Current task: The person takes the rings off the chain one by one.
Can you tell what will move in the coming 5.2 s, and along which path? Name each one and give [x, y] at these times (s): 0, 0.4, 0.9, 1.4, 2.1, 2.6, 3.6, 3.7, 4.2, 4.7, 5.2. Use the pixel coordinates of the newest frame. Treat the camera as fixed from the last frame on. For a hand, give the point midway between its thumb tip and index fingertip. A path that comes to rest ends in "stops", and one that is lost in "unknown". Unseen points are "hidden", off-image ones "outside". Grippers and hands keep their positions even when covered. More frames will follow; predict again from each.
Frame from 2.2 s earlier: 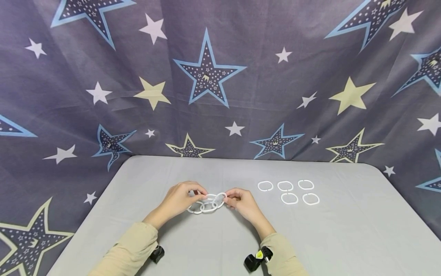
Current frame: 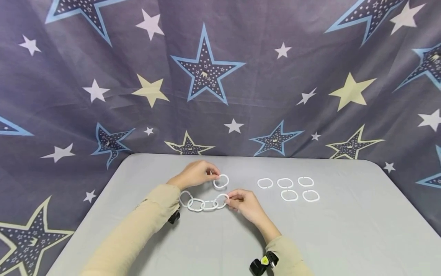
white plastic ring: [220, 181] [227, 181] [232, 181] [236, 182] stops
chain of white rings: [192, 202] [196, 204] [201, 206] [203, 208] [203, 207] [195, 203] [199, 211] [200, 213] hidden hidden hidden
left hand: [216, 176] [222, 177] [227, 177] [233, 178] [233, 177] [223, 177] [208, 206] [208, 208] [208, 213] [208, 214] [208, 211]

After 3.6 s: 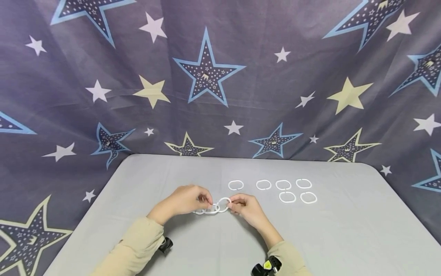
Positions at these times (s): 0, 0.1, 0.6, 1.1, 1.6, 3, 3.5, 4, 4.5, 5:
white plastic ring: [212, 209] [212, 209] [212, 208] [213, 209] [212, 207] [211, 205] [212, 204] [210, 203] stops
left hand: [208, 206] [208, 208] [207, 213] [207, 215] [207, 211] [206, 202] [207, 202] [205, 200] [203, 198] [203, 197]
right hand: [224, 202] [224, 202] [224, 202] [224, 202] [224, 202] [225, 201] [225, 198] [223, 196] [218, 196] [216, 197]

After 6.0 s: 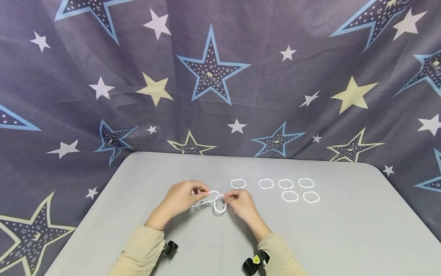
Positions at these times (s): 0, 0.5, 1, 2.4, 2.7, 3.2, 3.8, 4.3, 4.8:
white plastic ring: [220, 203] [223, 203] [230, 201] [253, 197] [258, 197] [263, 195] [268, 195] stops
right hand: [220, 197] [224, 197] [230, 196] [254, 194] [258, 194] [265, 194] [270, 196] [271, 199] [271, 200]

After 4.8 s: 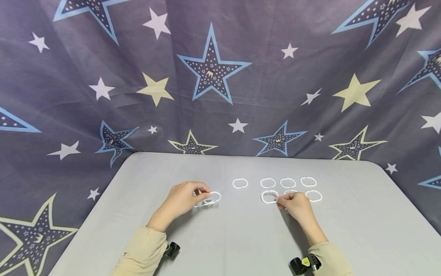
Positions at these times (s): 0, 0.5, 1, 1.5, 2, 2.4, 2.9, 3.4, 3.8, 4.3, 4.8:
white plastic ring: [214, 197] [213, 197] [212, 196] [209, 194] [209, 194] [208, 193] [208, 192] [207, 192] [206, 191] stops
left hand: [207, 194] [206, 193] [204, 192] [202, 191] [201, 190] [202, 190] [200, 189] [199, 189] stops
right hand: [273, 200] [272, 200] [267, 194] [251, 192] [236, 194] [225, 195] [214, 195] [207, 193] stops

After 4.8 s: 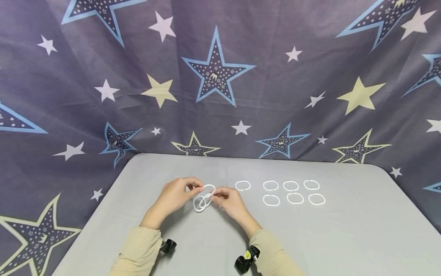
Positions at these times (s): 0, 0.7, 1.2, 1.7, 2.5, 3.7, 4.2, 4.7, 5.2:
white plastic ring: [207, 191] [206, 192] [204, 193] [202, 192] [199, 194] [197, 192] [197, 185] [202, 182] [207, 180]
left hand: [200, 189] [199, 189] [196, 190] [195, 190] [191, 193] [189, 191] [189, 185] [194, 180] [200, 177]

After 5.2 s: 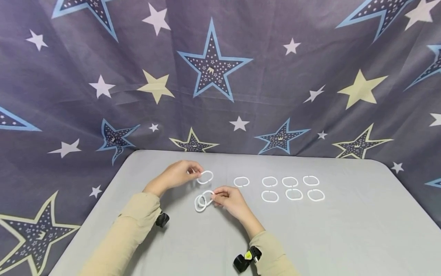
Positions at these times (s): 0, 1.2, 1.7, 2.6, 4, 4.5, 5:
white plastic ring: [205, 177] [222, 181] [226, 181] stops
left hand: [198, 174] [217, 177] [221, 176] [214, 179] [194, 198] stops

